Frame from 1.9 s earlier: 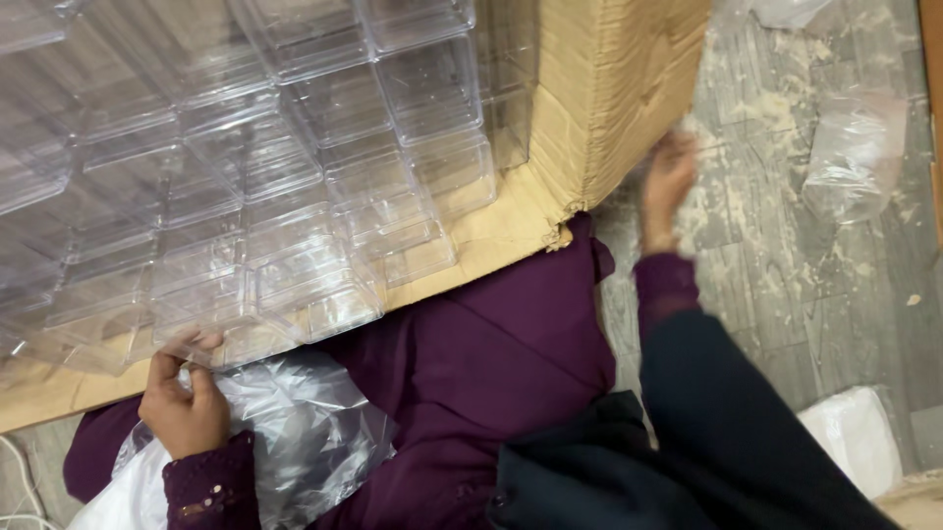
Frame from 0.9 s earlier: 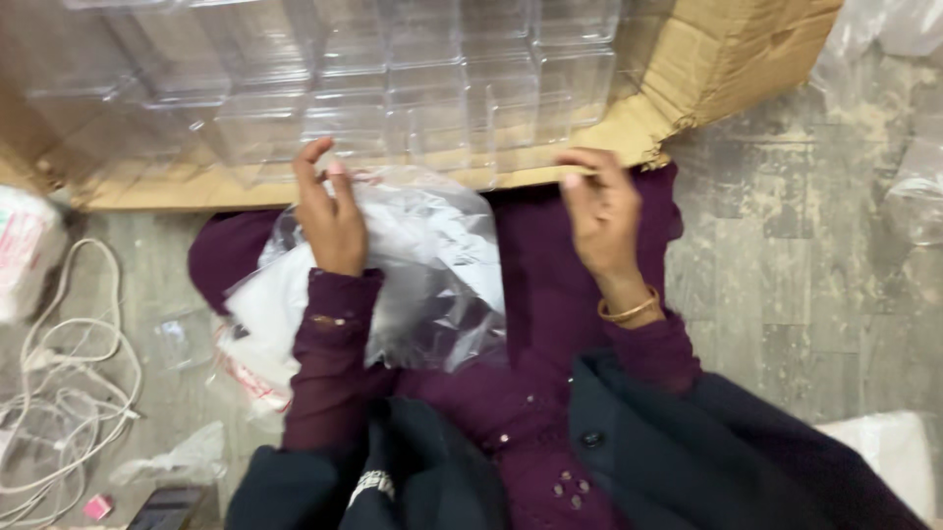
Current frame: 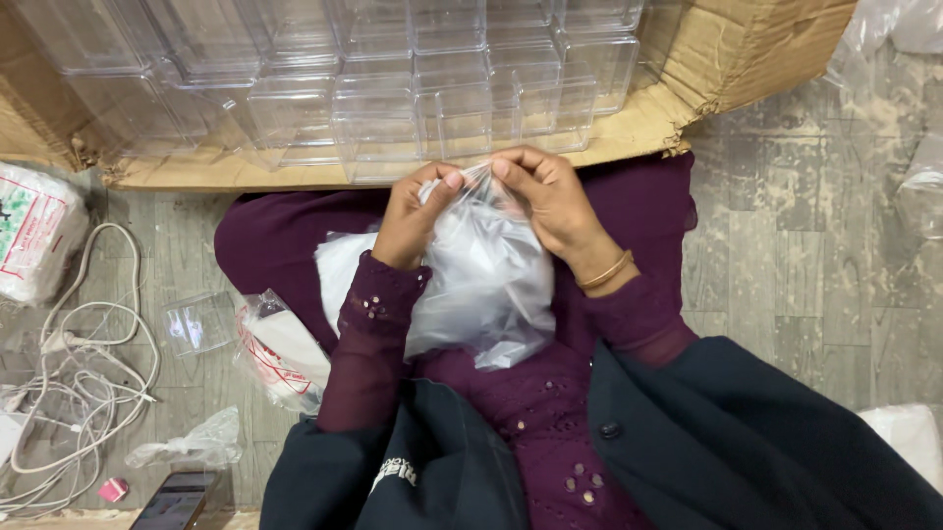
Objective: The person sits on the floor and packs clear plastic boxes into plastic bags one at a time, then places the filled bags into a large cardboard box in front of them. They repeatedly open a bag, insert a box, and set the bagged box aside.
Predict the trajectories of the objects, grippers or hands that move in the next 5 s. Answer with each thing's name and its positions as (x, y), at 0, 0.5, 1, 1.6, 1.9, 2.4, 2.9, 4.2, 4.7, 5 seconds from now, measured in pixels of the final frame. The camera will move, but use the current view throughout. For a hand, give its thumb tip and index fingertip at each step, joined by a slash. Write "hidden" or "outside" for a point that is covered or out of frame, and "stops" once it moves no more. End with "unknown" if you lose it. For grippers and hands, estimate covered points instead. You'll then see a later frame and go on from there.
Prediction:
bundle of plastic bags: (449, 272) (367, 249) (402, 289) (486, 270) (478, 270) (480, 270) (481, 266) (484, 264) (525, 248) (518, 246)
clear plastic bag: hidden (476, 219) (514, 218) (672, 212) (756, 152) hidden hidden hidden hidden hidden
clear plastic bag: hidden hidden hidden hidden hidden hidden hidden (592, 217) (665, 252) (772, 175)
left hand: (455, 176)/(464, 181) (427, 136)/(426, 103) (462, 162)/(463, 159) (516, 138)/(512, 125) (494, 131)/(501, 134) (466, 116)/(493, 122) (487, 162)/(498, 158) (522, 148)/(521, 142) (575, 145)/(568, 130) (533, 157)/(536, 139)
right hand: (505, 167)/(494, 165) (520, 112)/(496, 87) (544, 161)/(545, 148) (728, 188)/(709, 183) (793, 161)/(798, 156) (525, 183)/(527, 148) (526, 164)/(526, 158) (610, 166)/(616, 149) (723, 228)/(688, 202) (805, 203)/(796, 182)

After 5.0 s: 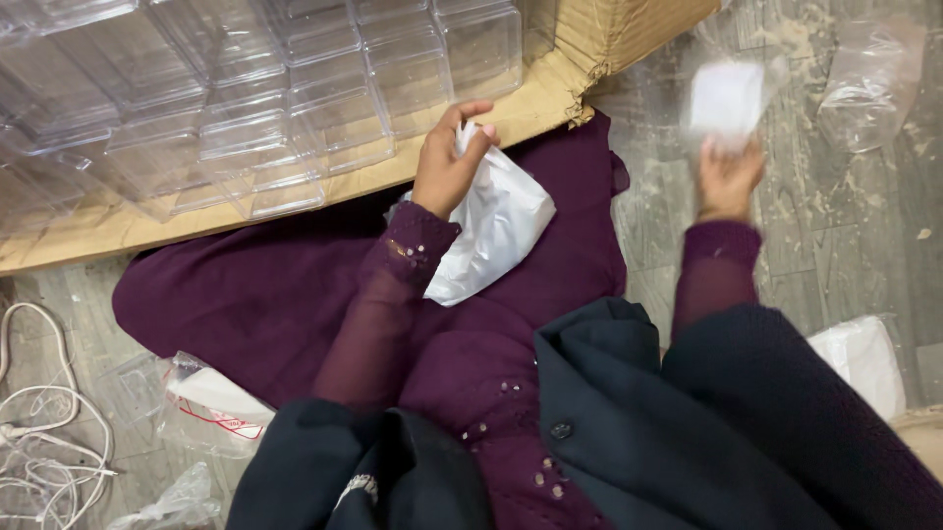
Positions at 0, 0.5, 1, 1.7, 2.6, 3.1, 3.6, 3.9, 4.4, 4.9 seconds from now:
bundle of plastic bags: (491, 221) (484, 217) (478, 228) (368, 249) (441, 253) (405, 245) (230, 236) (195, 280) (202, 353) (216, 222)
clear plastic bag: (726, 100) (779, 29) stops
clear plastic bag: hidden hidden hidden (362, 189) (476, 220) (474, 245) (699, 97) hidden hidden hidden
clear plastic box: hidden hidden hidden hidden hidden hidden hidden hidden (464, 113) (476, 165)
left hand: (488, 128)/(487, 109) (455, 118)/(477, 120) (474, 134)/(474, 138) (276, 172)/(248, 161) (398, 172)/(398, 158) (426, 145)/(424, 129) (159, 157)/(116, 169) (108, 228)/(109, 214) (172, 319)/(147, 289) (116, 111)/(122, 134)
right hand: (763, 122)/(751, 102) (503, 167)/(502, 149) (507, 132)/(503, 125) (360, 117)/(334, 101) (488, 149)/(481, 141) (513, 209)/(487, 189) (743, 99)/(744, 109) (744, 11)/outside (499, 138)/(466, 108) (472, 208)/(466, 152)

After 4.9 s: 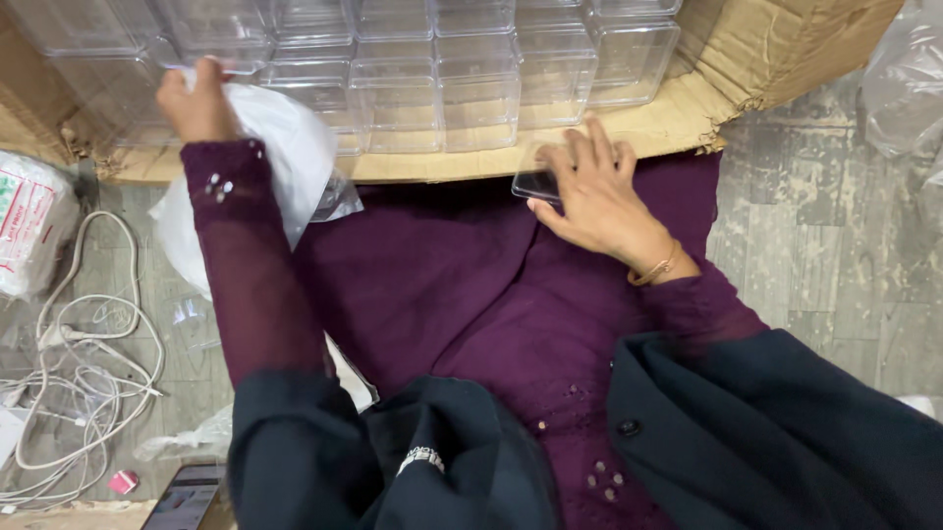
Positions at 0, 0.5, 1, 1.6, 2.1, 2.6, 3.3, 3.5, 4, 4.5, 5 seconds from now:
bundle of plastic bags: (273, 169) (330, 267) (416, 280) (424, 285) (425, 288) (457, 238) (506, 229) (500, 244) (497, 218) (519, 241) (475, 216)
clear plastic box: (548, 166) (470, 180) (498, 176) (506, 181) (510, 183) (605, 89) hidden hidden hidden hidden hidden
clear plastic bag: hidden hidden hidden hidden hidden hidden hidden hidden (562, 171) (594, 210) (577, 264)
left hand: (203, 40)/(203, 64) (423, 172)/(420, 159) (433, 167)/(458, 178) (463, 163)/(491, 165) (473, 162)/(491, 184) (471, 142)/(466, 110) (512, 144)/(513, 138) (520, 141)/(509, 151) (522, 92)/(500, 88) (541, 135)/(546, 133) (591, 123)/(588, 123)
right hand: (534, 207)/(542, 151) (512, 201)/(520, 110) (521, 228)/(552, 99) (519, 250)/(532, 120) (518, 253)/(534, 123) (557, 121)/(666, 43) (539, 157)/(538, 151) (556, 145)/(553, 143) (638, 77)/(645, 68) (647, 122)/(645, 116) (607, 218)/(581, 189)

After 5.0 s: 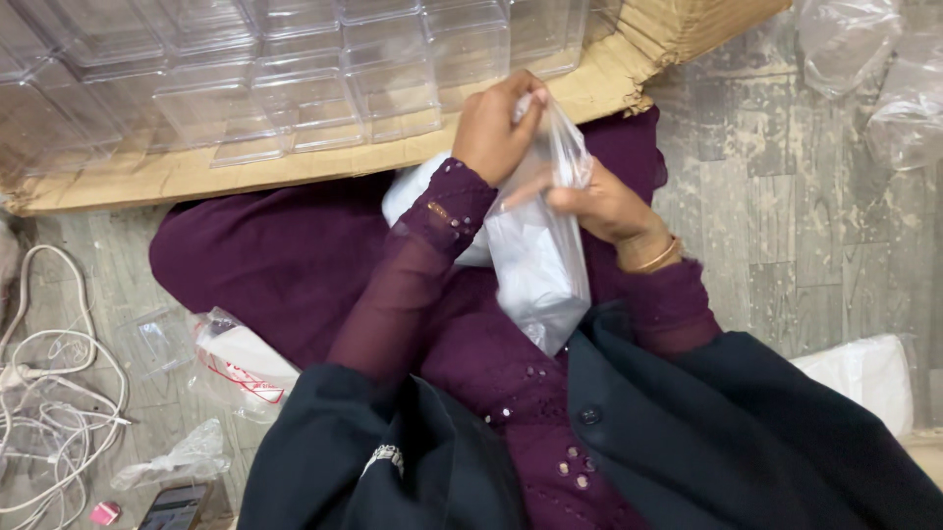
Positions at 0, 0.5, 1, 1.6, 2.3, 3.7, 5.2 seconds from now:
bundle of plastic bags: (435, 206) (508, 212) (503, 220) (457, 225) (444, 230) (505, 203) (503, 172)
clear plastic bag: (541, 243) (719, 127) hidden hidden hidden hidden hidden
clear plastic bag: hidden hidden hidden (485, 194) (483, 155) hidden hidden
clear plastic box: hidden hidden hidden hidden hidden (536, 42) (558, 62)
left hand: (537, 98)/(535, 99) (516, 124)/(525, 126) (519, 132)/(530, 126) (390, 111)/(406, 132) (415, 126)/(422, 108) (511, 129)/(523, 125) (521, 58)/(517, 49)
right hand: (564, 193)/(536, 166) (779, 128)/(766, 130) (549, 147)/(548, 118) (569, 112)/(554, 142) (536, 111)/(529, 79) (742, 68)/(780, 36) (621, 33)/(604, 6)

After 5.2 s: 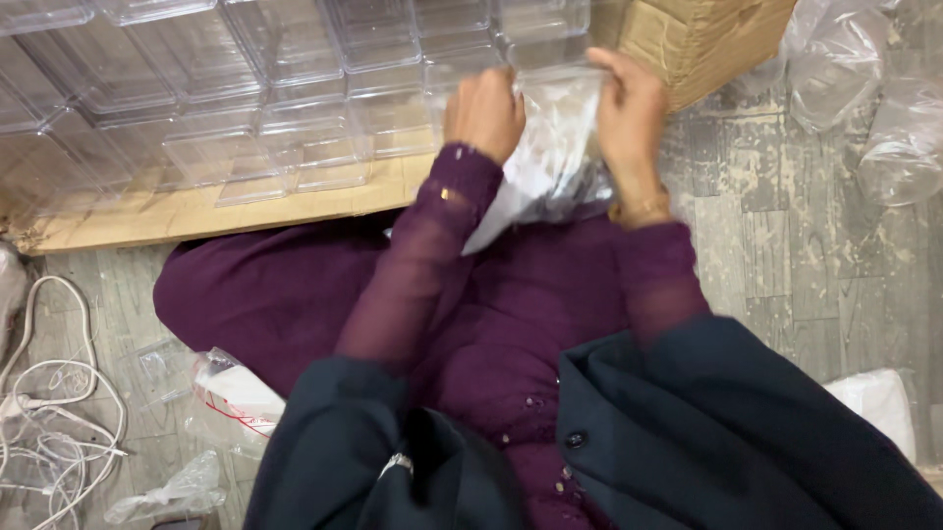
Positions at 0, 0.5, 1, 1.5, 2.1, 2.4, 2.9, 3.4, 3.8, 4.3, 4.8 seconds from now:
bundle of plastic bags: (501, 199) (510, 239) (489, 253) (515, 236) (512, 220) (504, 225) (449, 205) (470, 236) (476, 241) (523, 230) (511, 252)
clear plastic bag: (557, 140) (567, 203) (565, 230) (713, 199) (733, 108) (733, 108) (733, 108) (733, 108) (733, 108) (733, 108) hidden
clear plastic box: (553, 96) (579, 148) (580, 188) (712, 204) hidden hidden hidden hidden hidden hidden hidden
clear plastic bag: hidden hidden hidden hidden hidden hidden (480, 169) (523, 174) (551, 207) (616, 229) (730, 122)
left hand: (517, 92)/(513, 83) (532, 135)/(521, 138) (551, 136)/(548, 130) (554, 170)/(554, 136) (523, 137)/(533, 133) (523, 132)/(508, 141) (452, 111)/(432, 113) (471, 127)/(480, 106) (505, 146)/(507, 136) (576, 151)/(574, 139) (540, 179)/(545, 178)
right hand: (612, 70)/(595, 45) (633, 167)/(633, 142) (633, 162)/(599, 165) (767, 214)/(750, 202) (542, 171)/(546, 158) (559, 147)/(563, 145) (534, 107)/(534, 97) (590, 135)/(582, 111) (584, 161)/(582, 152) (668, 181)/(634, 171) (758, 141)/(742, 151)

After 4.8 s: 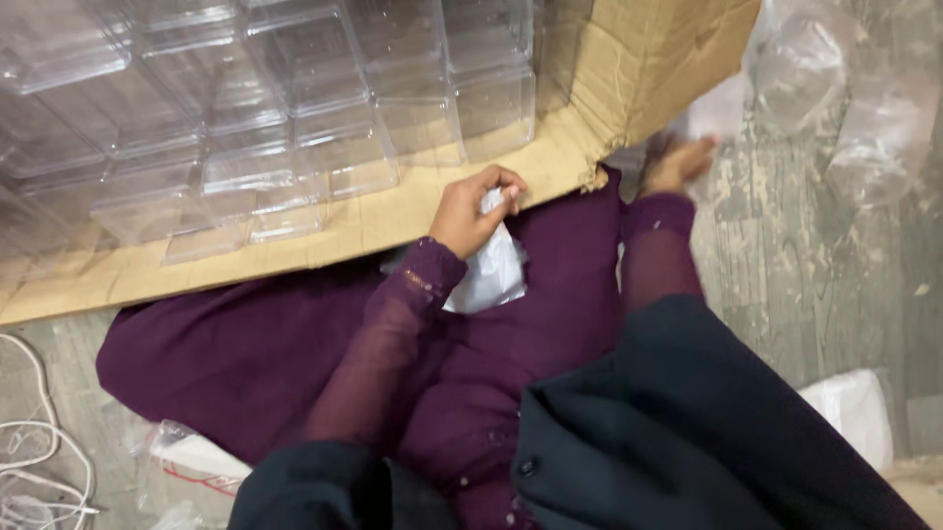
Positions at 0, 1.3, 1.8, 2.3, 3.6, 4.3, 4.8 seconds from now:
bundle of plastic bags: (489, 265) (380, 310) (364, 303) (343, 287) (421, 231) (422, 235) (419, 244)
clear plastic box: (495, 115) (522, 95) (524, 83) (556, 83) (511, 90) stops
left hand: (513, 190)/(519, 188) (370, 233)/(372, 223) (318, 229)/(313, 215) (246, 209)/(223, 183) (345, 148)/(384, 154) (364, 162)/(387, 176) (363, 147)/(359, 115)
right hand: (732, 134)/(718, 142) (538, 103)/(592, 65) (496, 95)/(515, 59) (589, 81)/(604, 44) (422, 203)/(417, 169) (462, 152)/(461, 181) (461, 108)/(429, 79)

